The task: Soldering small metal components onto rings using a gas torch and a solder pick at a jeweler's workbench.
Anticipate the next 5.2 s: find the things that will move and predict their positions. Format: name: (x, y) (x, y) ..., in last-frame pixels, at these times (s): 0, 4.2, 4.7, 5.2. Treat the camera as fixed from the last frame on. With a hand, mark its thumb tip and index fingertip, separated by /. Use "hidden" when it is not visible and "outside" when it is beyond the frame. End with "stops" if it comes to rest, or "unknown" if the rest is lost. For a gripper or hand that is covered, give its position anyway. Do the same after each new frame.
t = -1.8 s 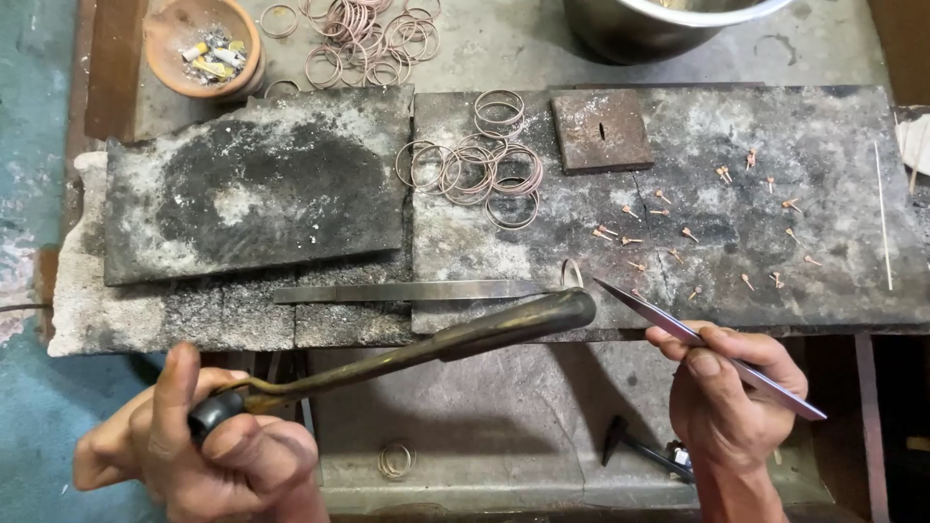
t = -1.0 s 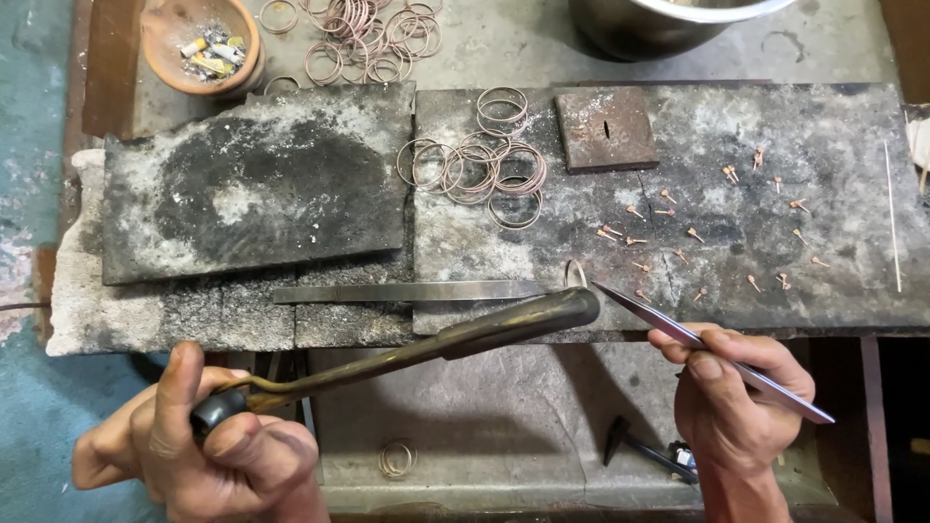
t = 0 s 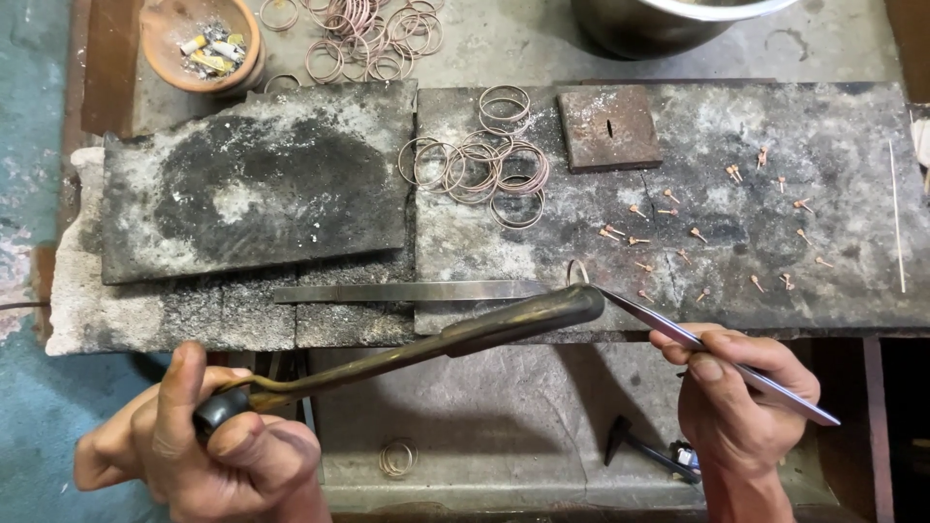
brass gas torch: (404, 354) (343, 393) (349, 370) (353, 338)
steel soldering tweezers: (716, 354) (672, 393) (630, 410) (670, 401)
left hand: (221, 436)/(188, 347) (123, 424)/(156, 456) (140, 358)/(185, 397) (181, 438)/(191, 386)
right hand: (700, 371)/(717, 343) (694, 418)/(693, 391) (639, 423)/(625, 411) (657, 388)/(660, 377)

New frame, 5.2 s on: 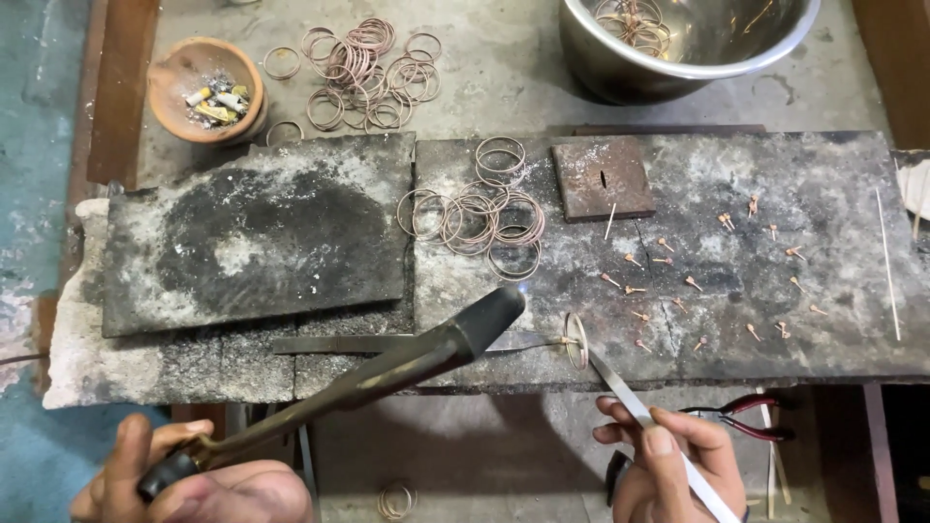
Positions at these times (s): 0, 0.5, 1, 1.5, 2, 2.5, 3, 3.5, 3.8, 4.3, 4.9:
brass gas torch: (349, 389) (354, 392) (374, 406) (401, 423) (399, 422) (402, 423) (397, 427) (399, 428) (400, 428) (400, 434) (401, 435)
steel soldering tweezers: (668, 446) (676, 449) (704, 433) (725, 437) (723, 435) (716, 431) (712, 426) stops
left hand: (174, 506)/(185, 445) (177, 496)/(153, 429) (192, 500)/(200, 435) (223, 485)/(205, 403) (222, 484)/(198, 403) (225, 484)/(202, 403) (212, 492)/(191, 410) (224, 495)/(210, 423) (224, 502)/(215, 428) (234, 505)/(215, 434) (254, 504)/(239, 472)
right hand: (655, 433)/(658, 420) (665, 439)/(661, 416) (701, 447)/(703, 411) (697, 430)/(712, 417) (701, 431)/(713, 407) (689, 431)/(702, 406) (685, 427)/(700, 402) stops

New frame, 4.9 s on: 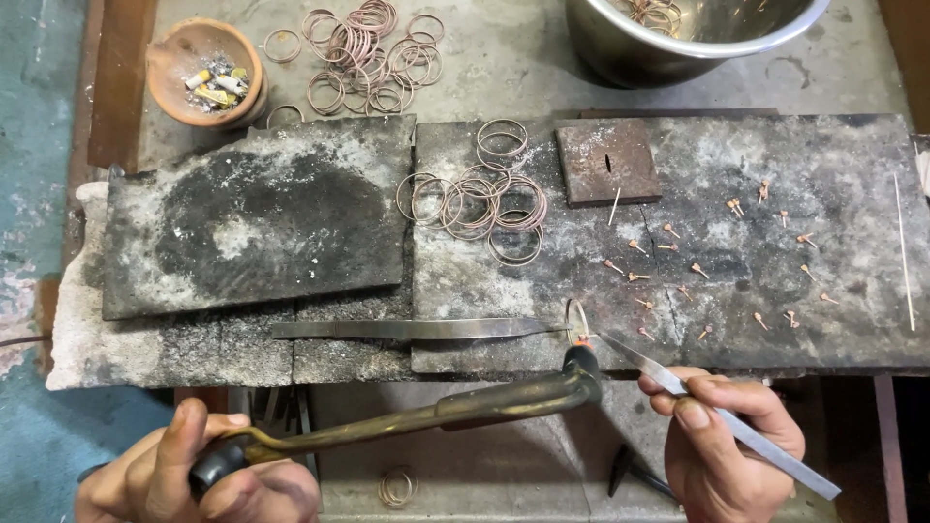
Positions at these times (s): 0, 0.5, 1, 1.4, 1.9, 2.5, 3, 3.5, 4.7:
brass gas torch: (398, 421) (397, 423) (397, 422) (397, 422) (396, 422) (367, 399) (346, 298) (549, 209) (558, 226)
steel soldering tweezers: (718, 414) (718, 414) (718, 413) (718, 413) (718, 413) (719, 415) (711, 422) (697, 410) (710, 429)
left hand: (249, 486)/(233, 454) (254, 486)/(232, 464) (258, 488)/(233, 464) (257, 481)/(242, 459) (257, 477)/(240, 460) (199, 503)/(186, 442) (196, 410)/(165, 366) (488, 365)/(437, 312) (458, 344)/(441, 312)
right hand: (686, 416)/(704, 392) (686, 414)/(705, 391) (687, 415)/(704, 391) (687, 415)/(705, 391) (685, 415)/(704, 392) (687, 415)/(704, 391) (661, 399)/(678, 375) (639, 382)/(656, 355) (677, 404)/(671, 384)

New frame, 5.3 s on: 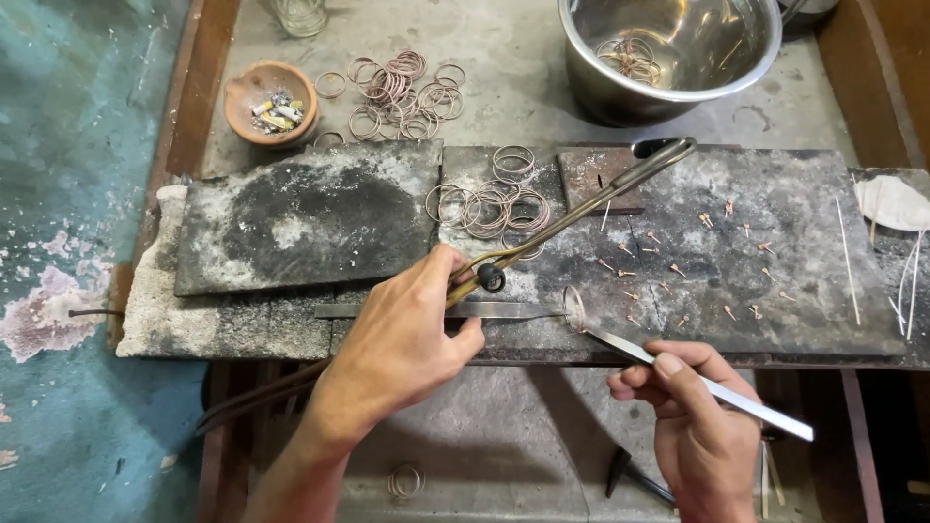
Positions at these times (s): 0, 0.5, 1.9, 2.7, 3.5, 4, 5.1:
brass gas torch: (564, 221) (568, 220) (416, 358) (411, 345) (410, 350) (437, 366) (432, 372)
steel soldering tweezers: (697, 381) (695, 373) (648, 430) (726, 410) (770, 279) (706, 379) (702, 379)
left hand: (476, 319)/(464, 293) (476, 318)/(465, 294) (298, 410)/(264, 373) (288, 399)/(261, 362) (271, 397)/(254, 361) (300, 413)/(283, 357) (291, 411)/(260, 358)
right hand: (663, 360)/(648, 348) (654, 354)/(643, 343) (633, 424)/(646, 410) (695, 389)/(704, 368) (710, 262)/(717, 244) (684, 386)/(702, 364) (681, 389)/(698, 365)

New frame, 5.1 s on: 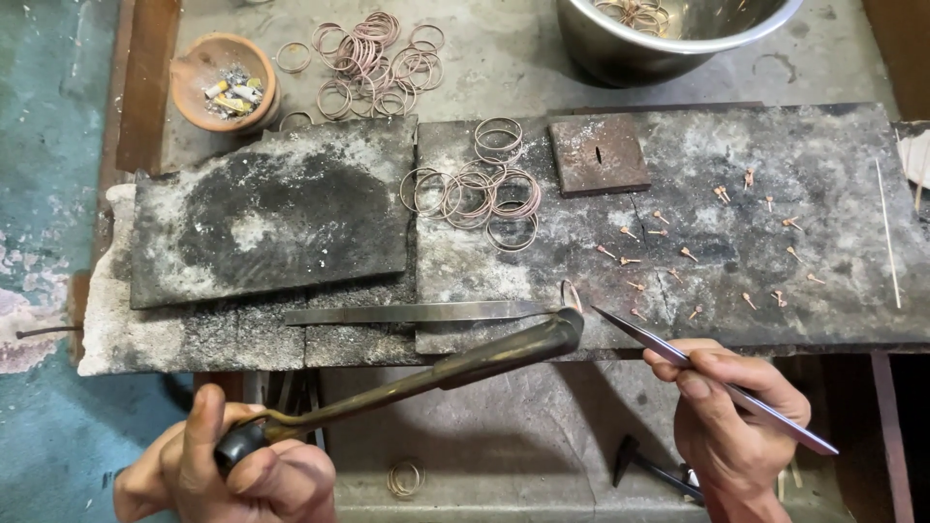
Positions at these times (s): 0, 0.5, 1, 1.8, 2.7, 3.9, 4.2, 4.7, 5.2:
brass gas torch: (407, 386) (406, 386) (407, 386) (380, 360) (409, 382) (391, 347) (420, 375) (426, 383) (425, 383)
steel soldering tweezers: (712, 379) (713, 379) (714, 380) (751, 372) (736, 374) (754, 267) (740, 418) (704, 441) (677, 447)
left hand: (243, 447)/(205, 387) (241, 453)/(209, 383) (239, 456)/(209, 382) (221, 453)/(186, 380) (244, 446)/(216, 381) (243, 439)/(208, 371) (270, 439)/(250, 382) (275, 451)/(262, 387) (272, 448)/(258, 387)
right hand: (689, 389)/(707, 364) (690, 390)/(707, 364) (688, 389)/(705, 366) (705, 363)/(714, 342) (696, 373)/(711, 350) (692, 241)/(704, 221) (696, 379)/(711, 354) (678, 418)/(684, 412) (662, 441)/(674, 421)

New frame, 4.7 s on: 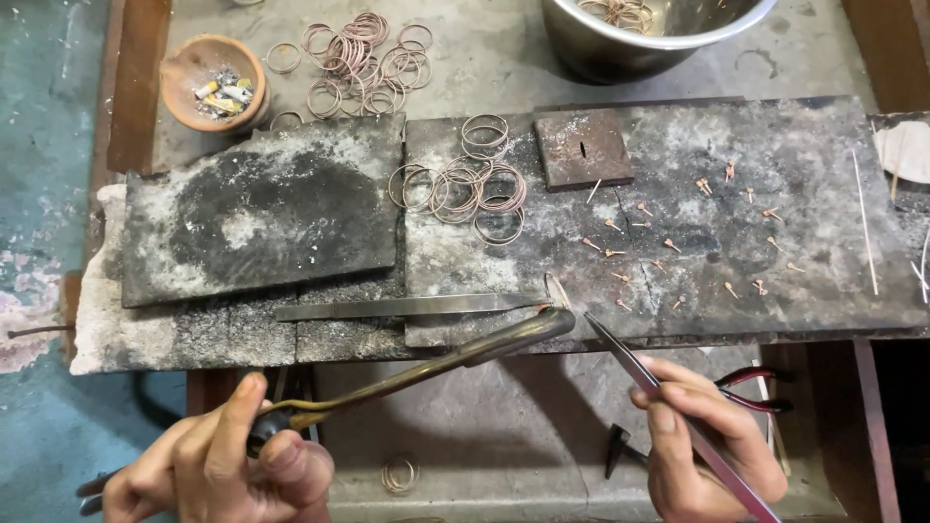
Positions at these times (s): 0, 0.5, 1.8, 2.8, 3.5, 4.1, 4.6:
brass gas torch: (414, 373) (413, 374) (324, 362) (333, 378) (345, 359) stops
steel soldering tweezers: (686, 424) (659, 430) (755, 377) (721, 365) (696, 397) (687, 396) (692, 386)
small copper pin: (591, 244) (591, 244) (591, 244) (560, 282) hidden hidden hidden
left hand: (264, 440)/(251, 379) (261, 438)/(247, 379) (152, 413)/(193, 412) (152, 402)/(211, 429) (190, 449)/(176, 396) (176, 445)/(152, 384) (190, 444)/(175, 389)
right hand: (661, 403)/(666, 397) (645, 424)/(656, 405) (712, 348)/(717, 335) (663, 355)/(668, 335) (672, 388)/(678, 367) (648, 386)/(657, 363) (674, 372)/(670, 347)

